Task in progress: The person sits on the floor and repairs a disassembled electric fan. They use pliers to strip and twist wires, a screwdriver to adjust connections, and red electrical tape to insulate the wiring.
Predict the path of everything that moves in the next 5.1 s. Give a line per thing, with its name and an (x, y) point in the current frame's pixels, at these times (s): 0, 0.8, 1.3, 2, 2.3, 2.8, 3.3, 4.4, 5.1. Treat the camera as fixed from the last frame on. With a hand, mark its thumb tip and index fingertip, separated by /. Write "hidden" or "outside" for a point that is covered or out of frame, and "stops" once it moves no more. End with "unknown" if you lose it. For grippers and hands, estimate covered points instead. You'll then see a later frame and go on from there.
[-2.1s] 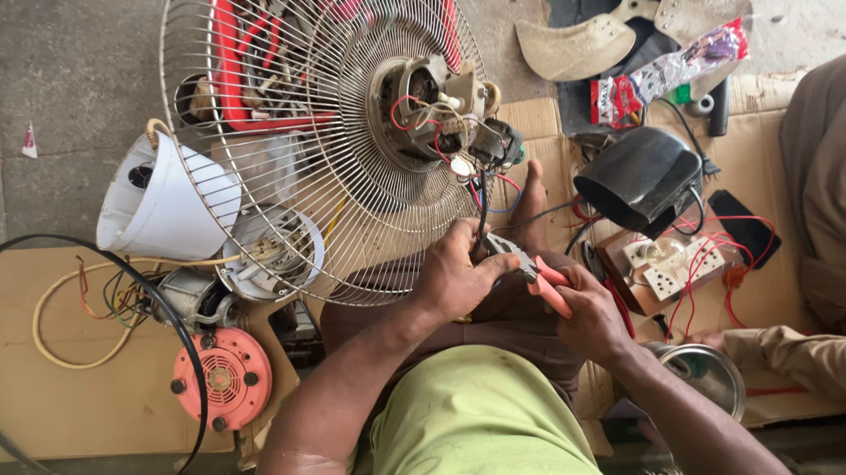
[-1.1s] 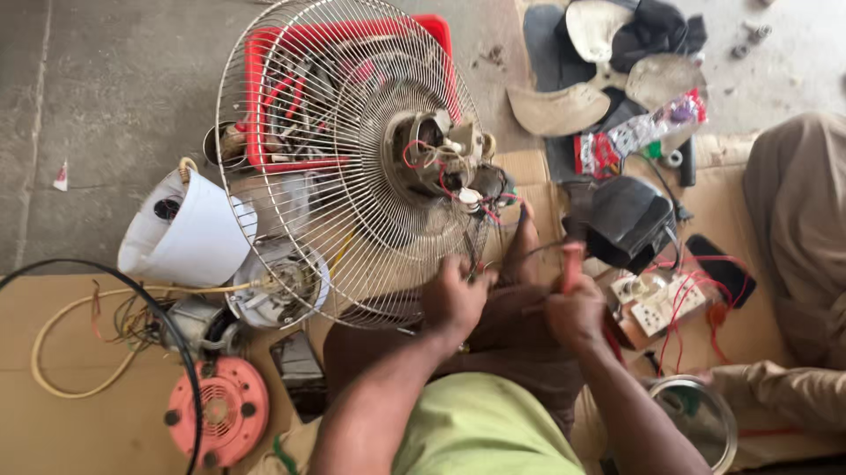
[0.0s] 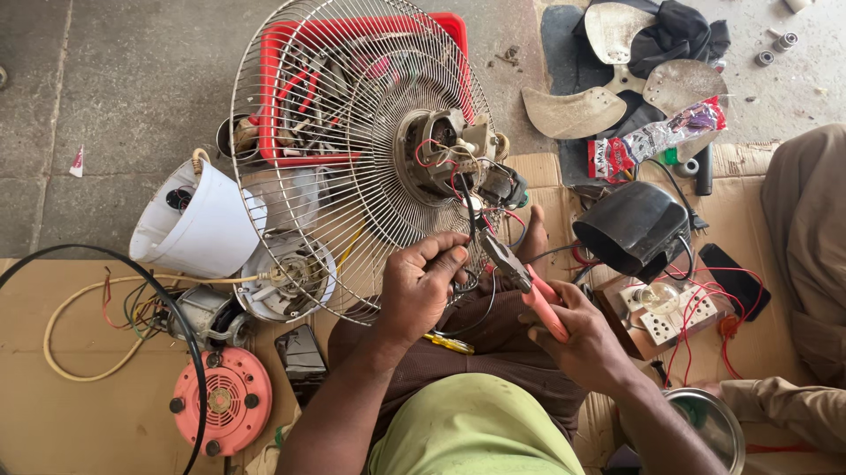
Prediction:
pliers with salmon-red handles: (529, 285) (527, 277) (518, 249) (606, 164) (564, 267) (550, 348) stops
bunch of thin fan wires with black sleeve: (472, 240) (469, 236) (485, 234) (487, 253) (473, 249) (483, 259) (494, 269) (492, 256) (493, 252)
left hand: (462, 253)/(469, 240) (516, 266)/(479, 256) (516, 231)/(483, 260) (500, 278)/(499, 274) (489, 262)/(490, 260) (492, 266)/(480, 256) (497, 291)/(492, 275) (487, 251)/(486, 245) (484, 247)/(483, 240)
right hand: (533, 338)/(524, 307) (550, 310)/(529, 291) (528, 289)/(518, 268) (597, 225)/(586, 196) (591, 324)/(568, 297) (595, 314)/(593, 299) (513, 261)/(498, 252) (504, 267)/(491, 259) (508, 254)/(496, 255)

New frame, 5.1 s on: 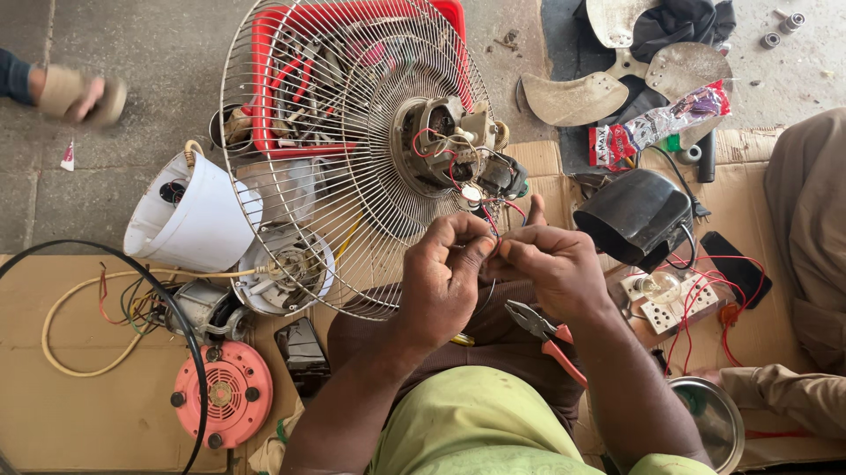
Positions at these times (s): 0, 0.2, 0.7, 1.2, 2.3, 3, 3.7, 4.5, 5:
bunch of thin fan wires with black sleeve: (497, 244) (498, 235) (495, 241) (498, 245) (494, 238) (497, 242) (507, 243) (511, 241) (516, 240)
left hand: (488, 239)/(487, 232) (496, 238)/(480, 233) (490, 248)/(481, 233) (492, 246)/(488, 231) (485, 233)/(491, 239) (493, 253)/(491, 240) (485, 262)/(459, 210) (495, 235)/(509, 235) (512, 253)/(502, 224)
right hand: (513, 246)/(501, 247) (510, 241)/(503, 238) (508, 246)/(502, 241) (506, 260)/(494, 253) (506, 256)/(496, 250) (510, 252)/(496, 249) (572, 215)/(560, 207) (589, 200)/(574, 194) (594, 195)/(583, 190)

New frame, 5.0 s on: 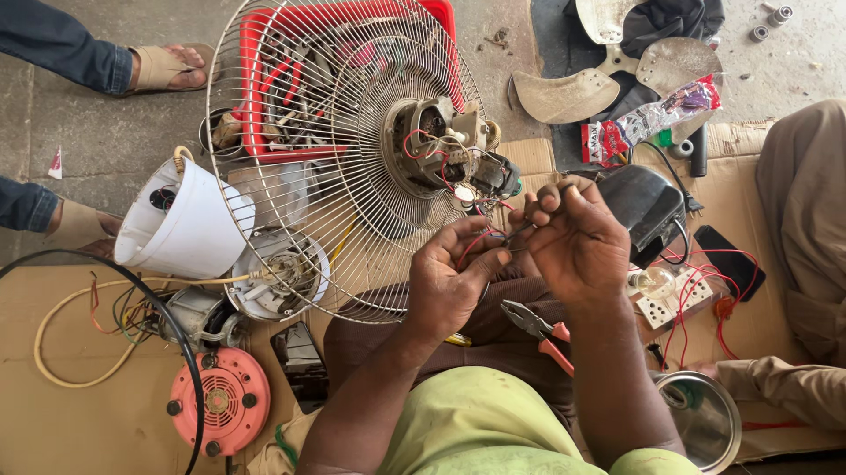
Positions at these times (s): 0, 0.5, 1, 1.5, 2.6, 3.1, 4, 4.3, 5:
bunch of thin fan wires with black sleeve: (504, 240) (501, 242) (498, 253) (494, 249) (465, 275) (408, 274) (447, 310) (386, 260) (419, 263)
left hand: (500, 253)/(490, 224) (505, 257)/(470, 210) (497, 259)/(475, 216) (497, 268)/(481, 243) (454, 269)/(438, 274) (359, 234)/(336, 257) (427, 283)/(429, 257) (357, 248)/(355, 233) (394, 257)/(395, 240)
right hand: (579, 193)/(568, 188) (568, 197)/(558, 195) (519, 262)/(505, 244) (501, 259)/(500, 256) (465, 330)/(454, 314) (476, 338)/(477, 370) (496, 342)/(480, 359) (520, 337)/(516, 309) (574, 378)/(566, 379)

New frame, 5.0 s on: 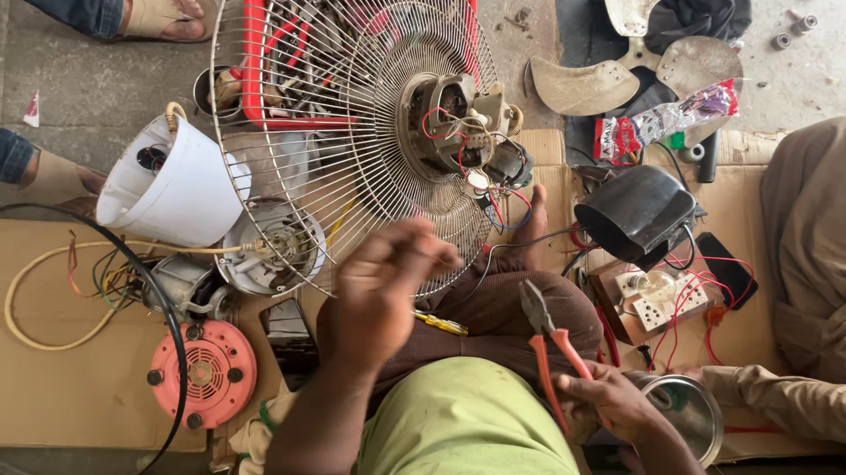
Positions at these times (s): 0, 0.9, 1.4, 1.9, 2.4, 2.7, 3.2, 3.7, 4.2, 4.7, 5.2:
pliers with salmon-red handles: (549, 335) (529, 290) (521, 291) (531, 289) (518, 304) (513, 305) (600, 293) (549, 287) (545, 294) (548, 291) (532, 304)
bunch of thin fan wires with black sleeve: (443, 253) (495, 247) (489, 252) (495, 255) (480, 260) (485, 263) (479, 243) (515, 236) (522, 245) (523, 248) (500, 252)
left hand: (417, 243)/(420, 225) (490, 255)/(489, 251) (489, 257)/(490, 252) (499, 259)/(504, 246) (484, 267)/(485, 268) (484, 268)/(484, 273) (467, 240)/(476, 236) (507, 243)/(511, 242) (520, 249)/(522, 243) (523, 251)/(526, 246) (505, 260)/(505, 266)
right hand: (563, 378)/(553, 377) (517, 358)/(513, 348) (512, 346)/(512, 320) (520, 335)/(521, 299) (515, 358)/(514, 339) (525, 382)/(510, 366) (598, 383)/(564, 336) (541, 353)/(536, 328) (531, 358)/(531, 337) (532, 346)/(535, 324) (525, 364)/(518, 336)

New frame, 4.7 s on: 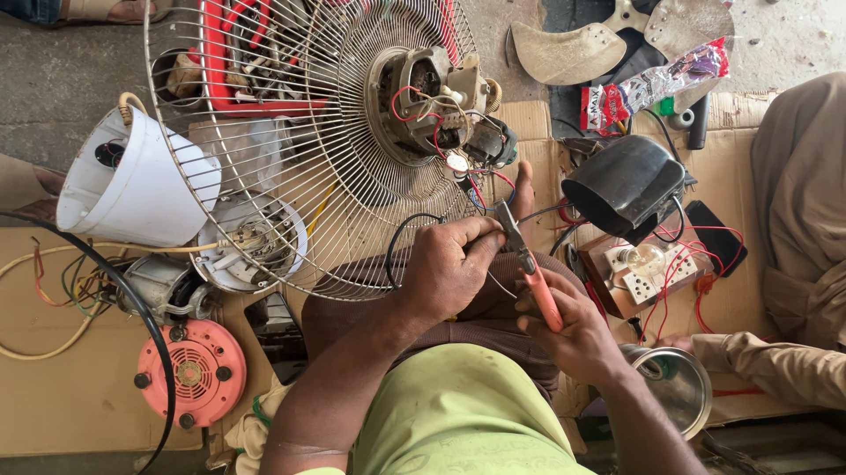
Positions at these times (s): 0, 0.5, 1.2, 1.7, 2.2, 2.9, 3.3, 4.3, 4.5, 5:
pliers with salmon-red handles: (531, 272) (517, 287) (548, 290) (523, 329) stops
bunch of thin fan wires with black sleeve: (502, 231) (479, 237) (436, 235) (456, 232) (469, 220) (474, 206) (474, 206) (476, 198) stops
left hand: (502, 234)/(505, 228) (485, 245)/(486, 251) (428, 245)/(439, 246) (450, 235)/(456, 229) (460, 227)/(467, 222) (467, 207)/(473, 204) (466, 207)/(472, 208) (472, 199)/(480, 202) (475, 202)/(481, 206) (475, 205)/(479, 210)
right hand: (521, 327)/(523, 305) (516, 345)/(507, 318) (563, 364)/(539, 331) (558, 244)/(559, 218) (491, 187)/(493, 176) (484, 211)/(485, 206) (483, 217)/(485, 210) (487, 203)/(498, 196) (486, 210)/(504, 190) (493, 222)/(494, 209)

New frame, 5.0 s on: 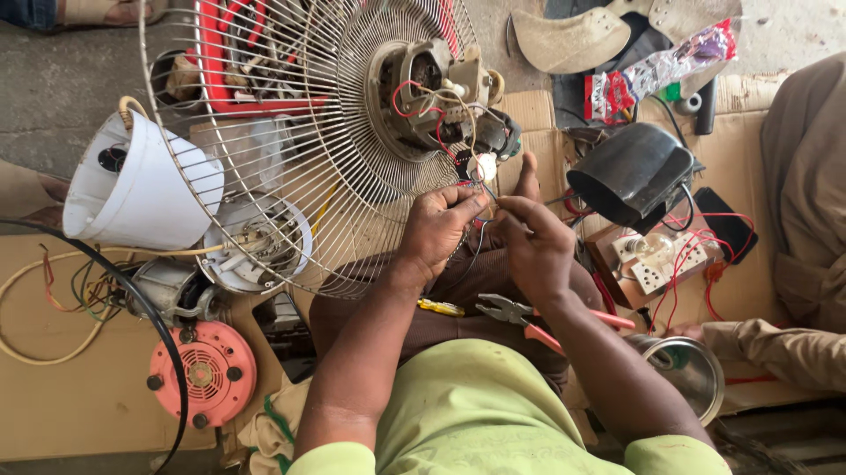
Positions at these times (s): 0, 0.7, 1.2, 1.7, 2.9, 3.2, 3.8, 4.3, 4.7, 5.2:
pliers with salmon-red handles: (529, 319) (529, 319) (529, 319) (529, 319) (529, 319) (529, 319) (529, 319) (529, 319) (556, 328) (564, 202)
bunch of thin fan wires with black sleeve: (488, 193) (491, 204) (492, 208) (495, 209) (498, 212) (499, 214) (499, 217) (515, 224) (445, 195) hidden
left hand: (482, 197)/(487, 202) (489, 204)/(490, 205) (489, 203)/(491, 206) (490, 213)/(494, 210) (491, 209)/(493, 208) (493, 211)/(497, 211) (492, 213)/(495, 212) (501, 216)/(505, 215) (439, 211)/(439, 207) (414, 233)/(413, 230)
right hand: (501, 214)/(502, 200) (503, 211)/(497, 216) (498, 227)/(504, 211) (508, 216)/(502, 221) (526, 216)/(513, 216) (500, 230)/(511, 213) (519, 225)/(516, 215) (523, 248)/(527, 251) (573, 352)/(596, 336) (668, 266)/(666, 331)

